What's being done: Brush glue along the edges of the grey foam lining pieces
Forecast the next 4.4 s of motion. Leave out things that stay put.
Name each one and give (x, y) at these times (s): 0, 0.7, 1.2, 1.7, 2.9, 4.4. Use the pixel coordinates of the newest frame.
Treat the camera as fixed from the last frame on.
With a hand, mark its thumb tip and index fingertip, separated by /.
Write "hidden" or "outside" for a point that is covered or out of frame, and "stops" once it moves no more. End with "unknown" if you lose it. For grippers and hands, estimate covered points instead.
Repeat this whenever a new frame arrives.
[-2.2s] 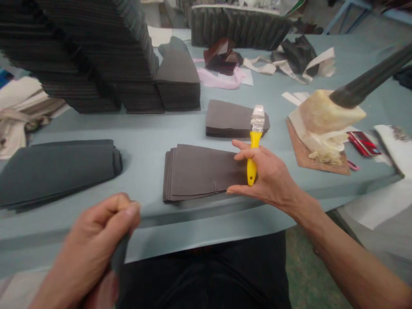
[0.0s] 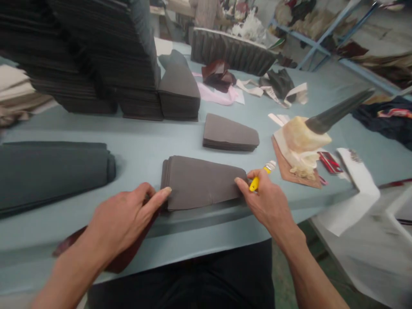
yellow-handled glue brush: (261, 176) (248, 175) (248, 175) (273, 199) outside (283, 233)
red-brown leather piece with dark grey backing: hidden (104, 232) (106, 234) hidden outside (215, 265)
right hand: (237, 179)/(248, 178) (227, 182)/(238, 178) (226, 181)/(236, 177) (240, 208)/(252, 200) (248, 303)/outside (258, 234)/(268, 239)

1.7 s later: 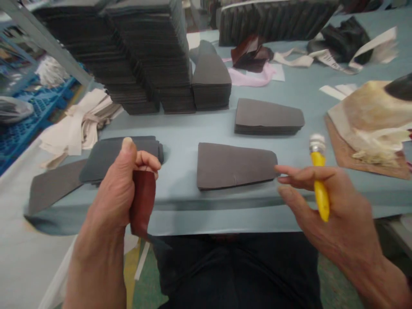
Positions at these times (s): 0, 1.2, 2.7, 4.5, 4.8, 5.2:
yellow-handled glue brush: (320, 176) (337, 267) (333, 216) (350, 154) (328, 155) (317, 157)
red-brown leather piece with dark grey backing: hidden (241, 285) (256, 234) (246, 153) (242, 159) (241, 164)
right hand: (278, 183)/(293, 179) (285, 256)/(304, 276) (300, 214)/(312, 219) (307, 155)/(326, 157) (295, 160)/(305, 159) (292, 165)/(294, 164)

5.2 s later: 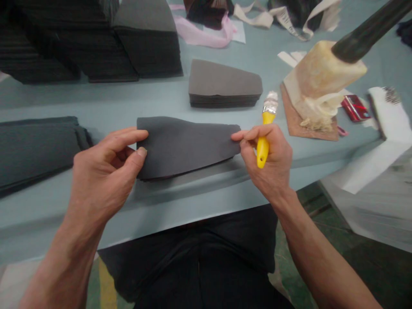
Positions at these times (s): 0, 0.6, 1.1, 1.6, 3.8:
yellow-handled glue brush: (267, 130) (261, 131) (273, 130) (271, 139) (310, 71)
red-brown leather piece with dark grey backing: (187, 147) (185, 147) hidden hidden (190, 129)
right hand: (244, 141)/(246, 140) (243, 142)/(242, 141) (255, 139)/(254, 139) (251, 146)/(252, 145) (355, 41)/(290, 68)

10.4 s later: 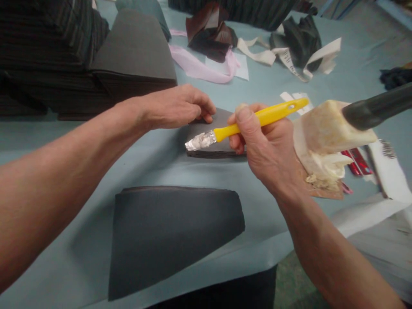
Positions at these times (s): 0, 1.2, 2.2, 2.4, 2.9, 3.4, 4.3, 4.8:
yellow-handled glue brush: (247, 124) (280, 132) (355, 131) (332, 105) (245, 66) (229, 74) (287, 95) (319, 109)
left hand: (196, 117)/(214, 120) (201, 114)/(212, 119) (200, 121)/(209, 119) (203, 124)/(209, 130) (204, 130)/(210, 136) (202, 130)/(209, 137) (209, 131)/(210, 132) (213, 130)/(207, 132)
right hand: (229, 97)/(230, 129) (269, 111)/(260, 134) (358, 107)/(331, 131) (349, 72)/(306, 108) (250, 21)/(231, 76) (225, 41)/(218, 82) (289, 69)/(273, 99) (318, 88)/(300, 111)

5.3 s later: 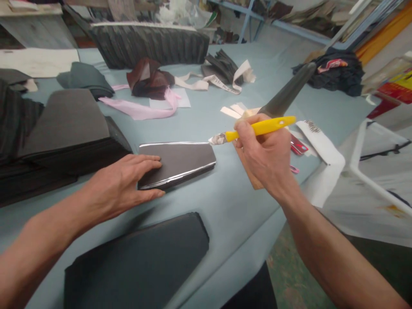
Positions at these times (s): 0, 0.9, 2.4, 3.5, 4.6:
yellow-handled glue brush: (252, 130) (187, 170) (270, 174) (257, 185) (293, 200)
grey foam lining piece: (177, 162) (177, 162) (177, 162) (177, 162) (176, 154)
left hand: (165, 189)/(161, 166) (154, 188)/(159, 159) (157, 188)/(160, 161) (156, 185)/(160, 163) (151, 163)/(148, 160)
right hand: (234, 118)/(234, 134) (171, 158)/(179, 171) (261, 160)/(257, 172) (253, 173)/(246, 181) (298, 187)/(276, 192)

